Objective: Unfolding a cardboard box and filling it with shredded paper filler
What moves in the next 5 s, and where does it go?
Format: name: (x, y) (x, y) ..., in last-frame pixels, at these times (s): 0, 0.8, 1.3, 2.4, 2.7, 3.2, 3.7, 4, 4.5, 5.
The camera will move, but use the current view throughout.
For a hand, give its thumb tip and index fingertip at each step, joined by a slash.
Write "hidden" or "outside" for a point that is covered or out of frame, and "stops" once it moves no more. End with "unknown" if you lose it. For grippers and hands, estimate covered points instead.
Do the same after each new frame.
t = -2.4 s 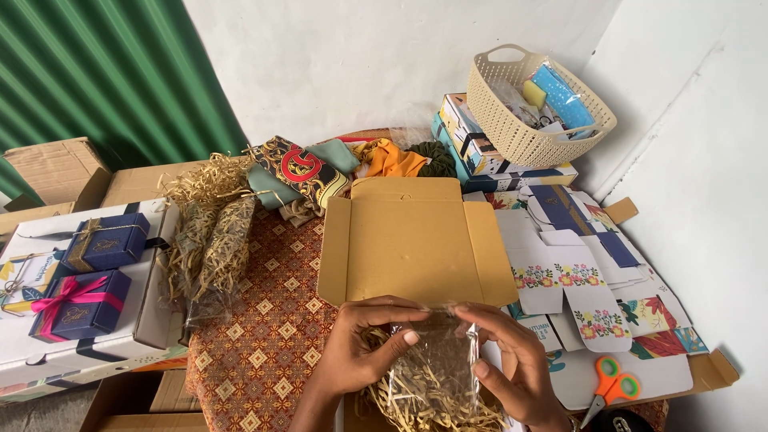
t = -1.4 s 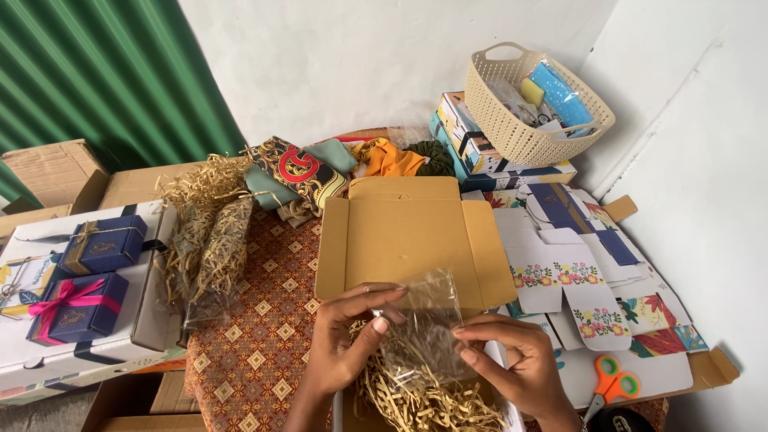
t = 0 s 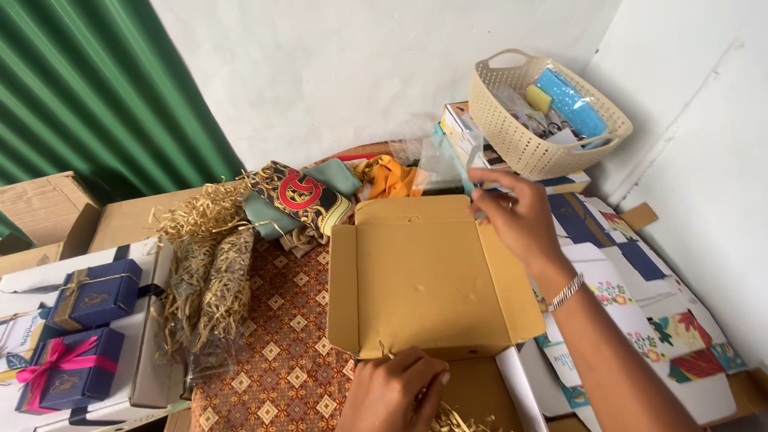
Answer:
clear plastic bag: (449, 154) (421, 126) stops
clump of shredded paper filler: (454, 421) (449, 418) outside outside outside outside outside outside outside outside
left hand: (443, 374)/(444, 374) (440, 373)/(440, 374) (423, 363)/(431, 360) (426, 364)/(428, 364) (420, 376)/(436, 363) outside/(436, 405) outside/(419, 427) outside/(426, 427) outside/(421, 423) outside
right hand: (471, 193)/(465, 176) (453, 178)/(451, 161) (448, 431)/(436, 412) outside outside outside/(454, 423) outside (495, 426)/(492, 427) outside/(454, 420) (473, 424)/(476, 409)

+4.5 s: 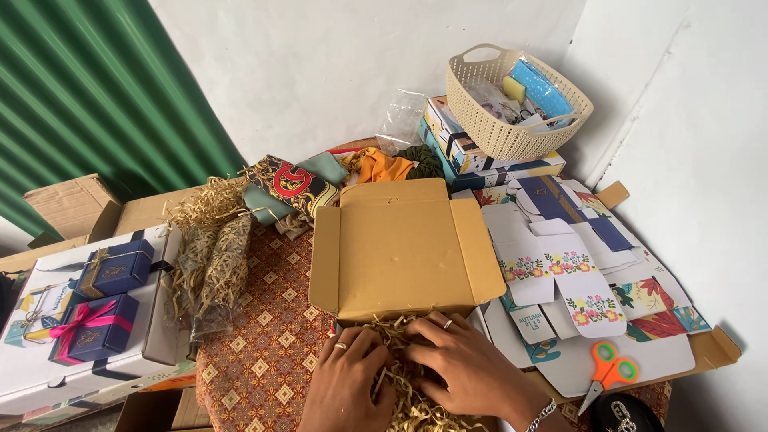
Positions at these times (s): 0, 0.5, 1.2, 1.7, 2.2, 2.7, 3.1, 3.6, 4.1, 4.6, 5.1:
clump of shredded paper filler: (406, 384) (410, 378) (411, 379) (408, 377) (410, 380) (418, 377) (426, 374) (435, 375) (418, 372) (401, 374) (399, 375)
left hand: (390, 385)/(388, 365) (385, 386)/(382, 374) (379, 370)/(381, 359) (400, 387)/(375, 380) (397, 386)/(391, 375) (410, 391)/(390, 366) (414, 372)/(413, 362) (433, 395)/(421, 368) (371, 365)/(374, 352) (389, 387)/(368, 380) (358, 388)/(360, 387)
right hand: (418, 381)/(416, 363) (433, 366)/(436, 354) (434, 347)/(424, 340) (436, 375)/(410, 332) (432, 379)/(414, 354) (443, 340)/(419, 315) (453, 363)/(448, 336) (465, 341)/(456, 334) (444, 332)/(436, 327) (421, 368)/(426, 365) (420, 365)/(423, 359)

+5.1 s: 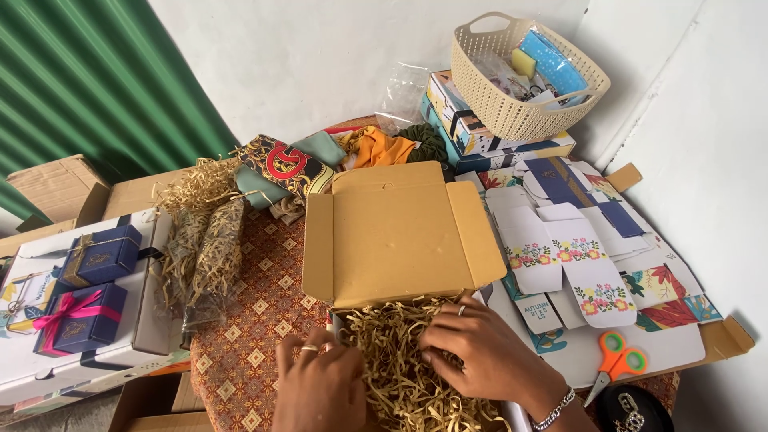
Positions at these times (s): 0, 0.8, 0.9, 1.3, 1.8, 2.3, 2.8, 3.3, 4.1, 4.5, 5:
clump of shredded paper filler: (401, 366) (403, 364) (401, 366) (404, 364) (401, 364) (404, 363) (415, 362) (406, 355) (408, 356) (409, 355) (411, 349)
left hand: (358, 378)/(360, 377) (366, 370)/(367, 352) (358, 342)/(361, 334) (366, 356)/(373, 341) (358, 348)/(372, 323) (374, 359)/(367, 340) (425, 408)/(406, 369) outside/(425, 426) (431, 423)/(409, 405) (404, 394)/(397, 414) unknown
right hand: (423, 357)/(426, 351) (426, 371)/(429, 355) (425, 364)/(426, 352) (424, 365)/(433, 353) (423, 365)/(431, 353) (426, 361)/(432, 351) (443, 367)/(438, 352) (465, 429)/(468, 414) (475, 411)/(480, 408) (470, 398)/(452, 383) (461, 415)/(446, 416)

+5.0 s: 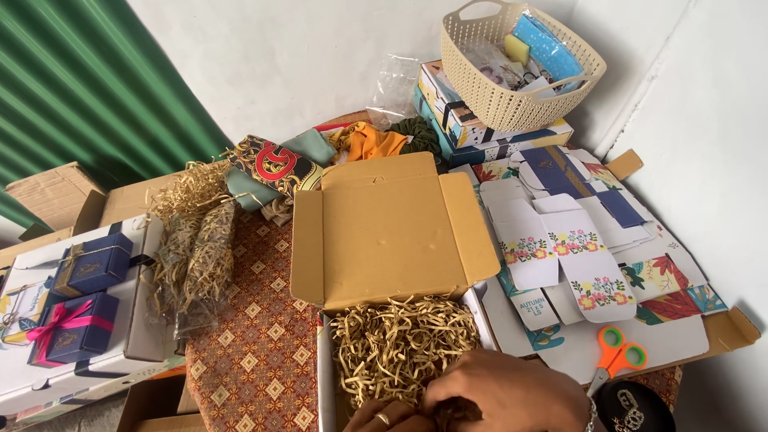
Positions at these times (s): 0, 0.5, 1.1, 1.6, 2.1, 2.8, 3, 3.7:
right hand: (450, 424)/(435, 425) (442, 413)/(428, 397) outside (433, 425)/(426, 410) outside/(439, 430) outside/(423, 402) outside/(448, 414) (435, 422)/(441, 405)

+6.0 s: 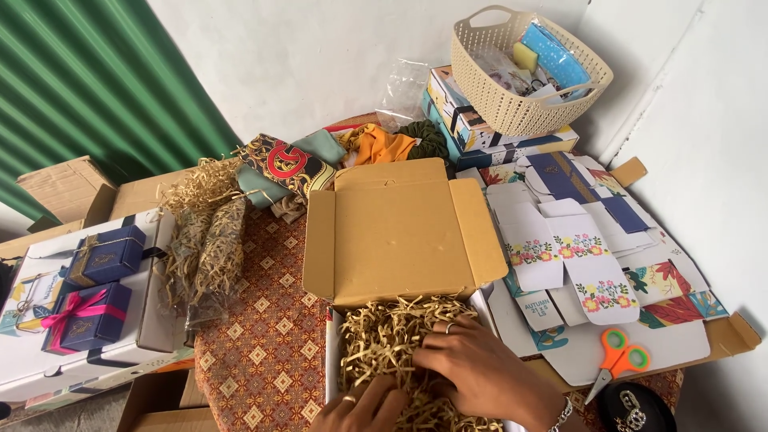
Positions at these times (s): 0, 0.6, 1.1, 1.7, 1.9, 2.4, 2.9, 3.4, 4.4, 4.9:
clump of shredded paper filler: (398, 358) (401, 360) (412, 362) (412, 363) (410, 353) (415, 357) stops
left hand: (412, 407)/(408, 389) (418, 411)/(387, 391) (407, 396)/(407, 359) (407, 387)/(402, 380) (446, 417)/(434, 408) (427, 412)/(427, 398) (429, 413)/(417, 401) (416, 410)/(410, 402) (409, 402)/(411, 396) (409, 405)/(404, 405)
right hand: (457, 379)/(428, 370) (442, 382)/(423, 361) (449, 370)/(424, 338) (444, 374)/(431, 336) (450, 388)/(451, 371) outside/(475, 428) (488, 404)/(471, 392) (496, 396)/(457, 391) outside/(447, 424) outside/(461, 425)

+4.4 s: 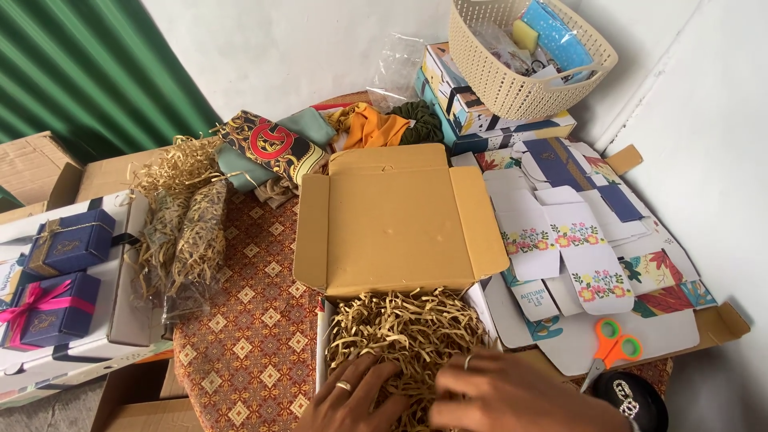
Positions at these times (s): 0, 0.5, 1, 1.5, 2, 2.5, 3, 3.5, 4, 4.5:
clump of shredded paper filler: (407, 352) (407, 354) (406, 351) (406, 353) (406, 364) (391, 363) (383, 365) (385, 363) (397, 359) (405, 358)
left hand: (403, 398)/(405, 392) (403, 402)/(397, 401) (404, 406)/(406, 409) (403, 401)/(391, 388) (391, 376)/(397, 337) (369, 361)/(356, 334) (370, 372)/(351, 336) (376, 359)/(353, 331) (401, 382)/(379, 325) (362, 358)/(326, 304)
right hand: outside/(442, 420) outside/(455, 419) (426, 430)/(435, 427) outside/(437, 420) (439, 430)/(410, 350) (412, 393)/(409, 355) (402, 361)/(381, 332) (405, 370)/(394, 325) (410, 397)/(402, 330) (468, 365)/(472, 299)

